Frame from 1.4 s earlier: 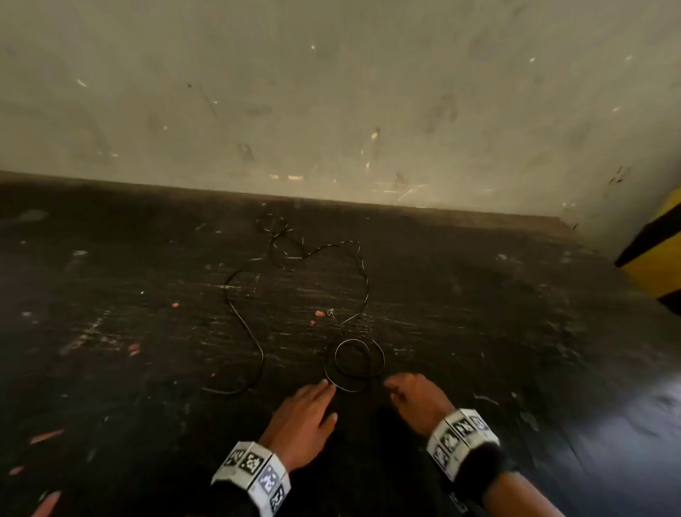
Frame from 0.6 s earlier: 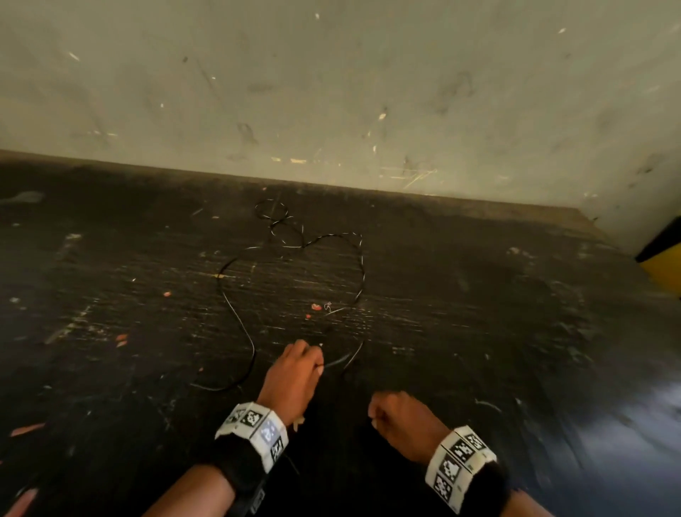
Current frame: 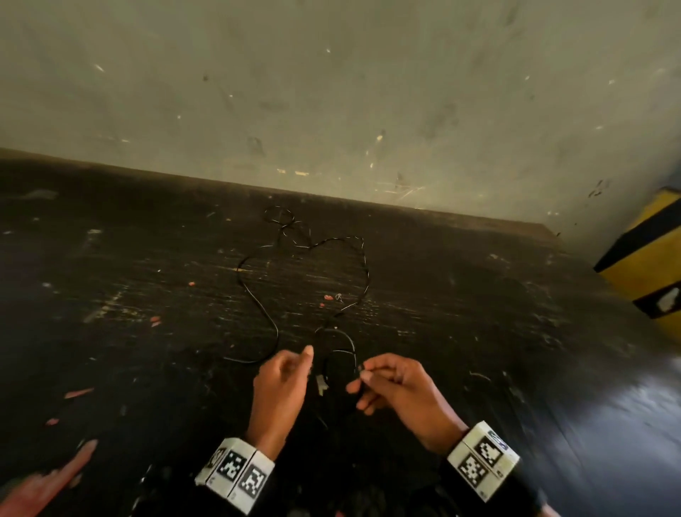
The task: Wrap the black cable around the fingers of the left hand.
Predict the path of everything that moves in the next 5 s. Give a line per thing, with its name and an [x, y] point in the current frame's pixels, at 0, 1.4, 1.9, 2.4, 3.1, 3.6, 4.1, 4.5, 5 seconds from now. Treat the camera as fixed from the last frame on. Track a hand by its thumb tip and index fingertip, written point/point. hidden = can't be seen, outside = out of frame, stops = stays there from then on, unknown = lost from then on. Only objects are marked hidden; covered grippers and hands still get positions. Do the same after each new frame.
black cable: [319, 309] [353, 339] [357, 339] [336, 321] [297, 322] [312, 347] [333, 352] [332, 358] [320, 300]
left hand: [311, 344]/[318, 361] [366, 334]/[401, 340] [372, 330]/[414, 320] [348, 313]/[378, 286] [302, 292]/[314, 256] [323, 318]/[336, 278] [343, 333]/[360, 292] [353, 331]/[387, 291] [321, 247]/[332, 207]
right hand: [363, 373]/[357, 370] [366, 285]/[348, 278] [364, 296]/[350, 283] [365, 353]/[356, 327] [330, 373]/[312, 365] [337, 344]/[327, 339] [358, 326]/[372, 303] [365, 285]/[380, 280] [321, 343]/[315, 350]

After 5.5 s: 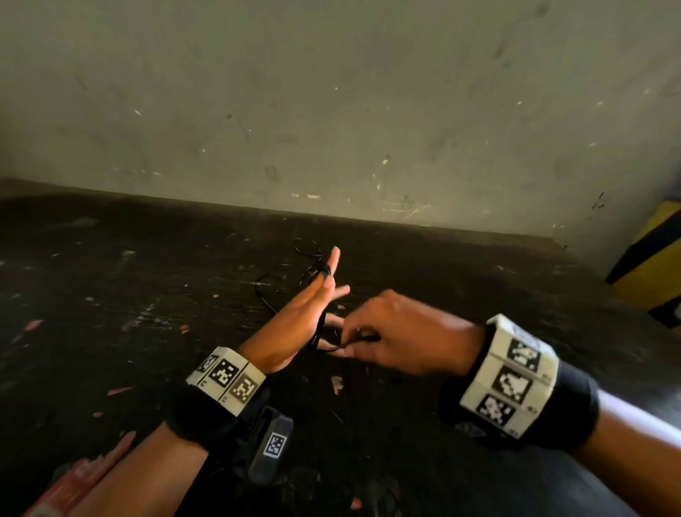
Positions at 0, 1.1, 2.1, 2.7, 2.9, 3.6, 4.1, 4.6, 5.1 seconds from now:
black cable: [319, 314] [321, 303] [314, 313] [327, 333] [326, 318] [306, 275] [339, 315] [335, 300] [296, 244]
left hand: [337, 276]/[338, 243] [327, 249]/[360, 222] [332, 270]/[339, 239] [352, 294]/[375, 271] [348, 267]/[383, 248] [309, 228]/[310, 200] [358, 273]/[368, 241] [348, 249]/[386, 227] [290, 193]/[302, 168]
right hand: [342, 346]/[338, 345] [350, 306]/[339, 304] [347, 312]/[346, 311] [372, 257]/[397, 251] [367, 245]/[380, 260] [323, 329]/[324, 334] [372, 281]/[391, 268] [365, 244]/[379, 269] [310, 335]/[296, 320]

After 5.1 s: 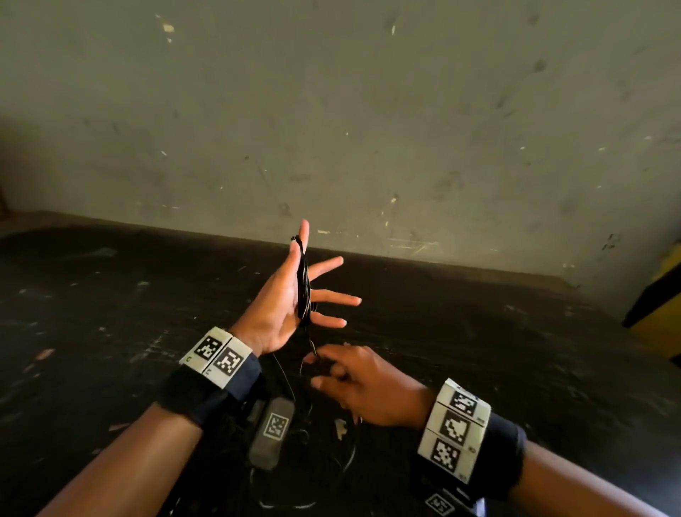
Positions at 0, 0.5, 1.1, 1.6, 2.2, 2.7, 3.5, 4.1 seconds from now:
black cable: [303, 288] [316, 333] [325, 360] [305, 288] [312, 308] [327, 337] [331, 314] [308, 293]
left hand: [300, 240]/[312, 216] [335, 297]/[342, 267] [344, 322]/[370, 300] [299, 235]/[323, 213] [317, 268]/[320, 240] [344, 311]/[353, 301] [335, 266]/[367, 242] [307, 249]/[315, 228]
right hand: [313, 379]/[300, 362] [355, 326]/[338, 315] [368, 285]/[384, 288] [331, 334]/[324, 337] [323, 341]/[313, 340] [348, 321]/[357, 313] [362, 293]/[365, 316] [318, 370]/[306, 361]

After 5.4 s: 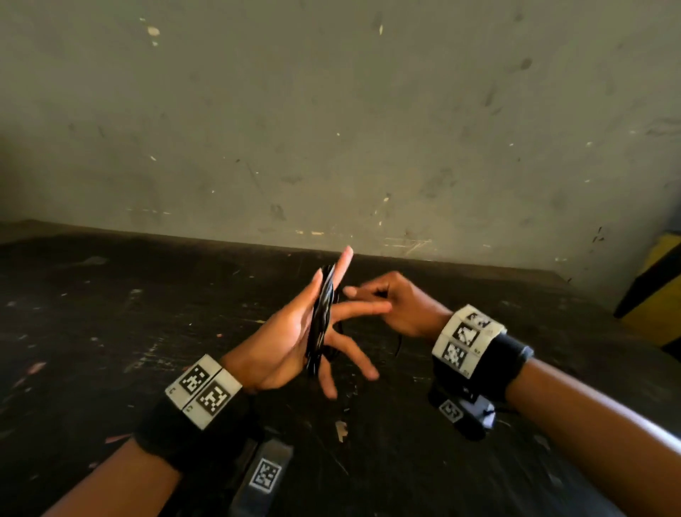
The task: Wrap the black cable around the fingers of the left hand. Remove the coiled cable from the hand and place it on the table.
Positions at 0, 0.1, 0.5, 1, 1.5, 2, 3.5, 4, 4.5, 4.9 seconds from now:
black cable: [320, 320] [318, 303] [308, 283] [317, 337] [296, 294] [298, 317] [294, 452] outside outside outside
left hand: [322, 272]/[353, 245] [317, 254]/[344, 230] [306, 242]/[312, 219] [326, 307]/[345, 317] [288, 248]/[315, 218] [297, 273]/[304, 252] [296, 390]/[298, 425] [227, 482]/outside outside outside
right hand: [352, 292]/[357, 313] [344, 314]/[342, 331] [313, 361]/[306, 363] [345, 300]/[347, 299] [333, 298]/[328, 311] [310, 380]/[312, 383] [300, 397]/[298, 403] [236, 496]/[248, 509] [199, 496]/[199, 496] [195, 513]/[199, 508]

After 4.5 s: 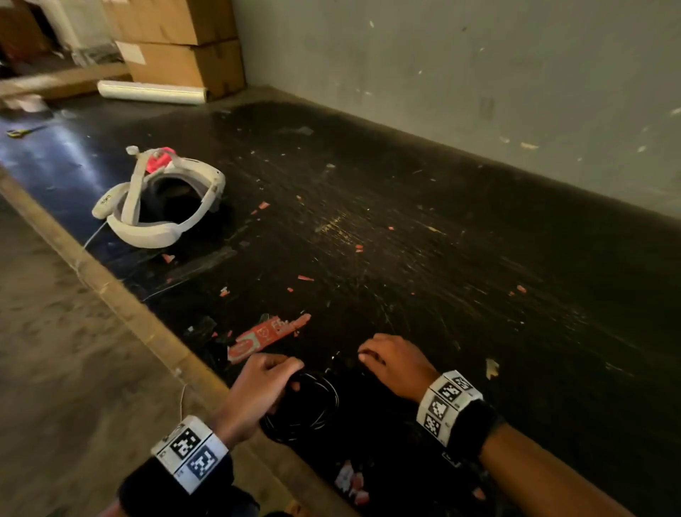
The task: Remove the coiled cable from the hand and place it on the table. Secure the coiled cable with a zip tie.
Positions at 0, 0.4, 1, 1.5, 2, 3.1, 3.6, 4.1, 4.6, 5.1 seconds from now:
black cable: [302, 405] [294, 375] [401, 389] [508, 449] [555, 446] [570, 404] [586, 411] [571, 388] [561, 381] [578, 383]
black cable tie: hidden [342, 359] [425, 353] [525, 399] [588, 399] [627, 369] [639, 371] [597, 373] [596, 334] [607, 327]
left hand: [304, 359]/[300, 383] [306, 339]/[296, 348] [429, 351]/[416, 361] [527, 404]/[521, 421] [554, 397]/[546, 421] [585, 352]/[594, 368] [611, 358]/[611, 372] [599, 325]/[591, 341] [602, 309]/[580, 309] [604, 328]/[601, 341]
right hand: [359, 354]/[357, 352] [350, 361]/[352, 359] [432, 364]/[422, 359] [535, 422]/[524, 424] [587, 399]/[585, 403] [674, 387]/[660, 374] [652, 401]/[658, 386] [614, 399]/[626, 394] [601, 362]/[600, 357] [605, 366]/[595, 351]

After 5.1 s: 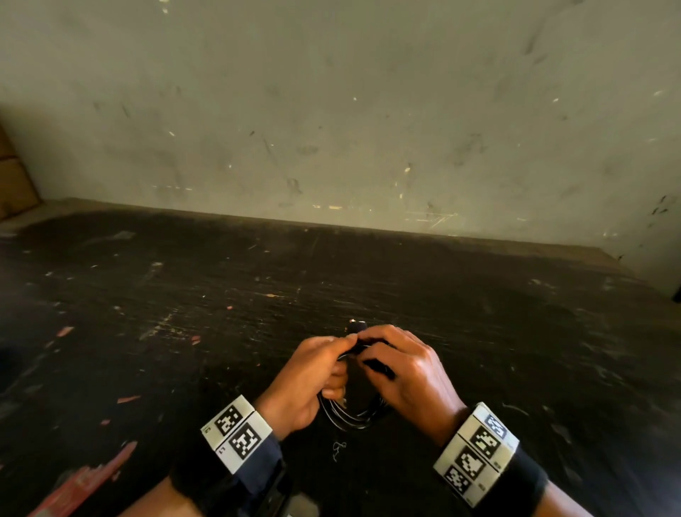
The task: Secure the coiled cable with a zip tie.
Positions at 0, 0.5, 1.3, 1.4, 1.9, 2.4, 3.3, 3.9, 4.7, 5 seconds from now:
black cable: [353, 389] [359, 391] [370, 394] [370, 395] [368, 402] [363, 424] [309, 407] [179, 457] [80, 514] [146, 505]
black cable tie: [356, 335] [359, 334] [365, 340] [365, 340] [367, 348] [370, 371] [349, 397] [213, 469] hidden hidden
black cable tie: hidden hidden hidden hidden hidden hidden hidden hidden [167, 486] [183, 435]
left hand: [355, 336]/[358, 347] [362, 340]/[358, 350] [358, 343]/[364, 357] [358, 345]/[367, 358] [371, 360]/[366, 367] [379, 383]/[373, 390] [288, 383]/[299, 385] [167, 421]/[174, 428] [103, 439]/[104, 453] [191, 435]/[176, 460]
right hand: [365, 366]/[355, 358] [376, 363]/[364, 353] [370, 348]/[366, 340] [370, 346]/[367, 338] [368, 346]/[373, 321] [374, 363]/[371, 372] [352, 387]/[345, 388] [204, 436]/[207, 449] [171, 480]/[169, 481] [192, 448]/[181, 443]

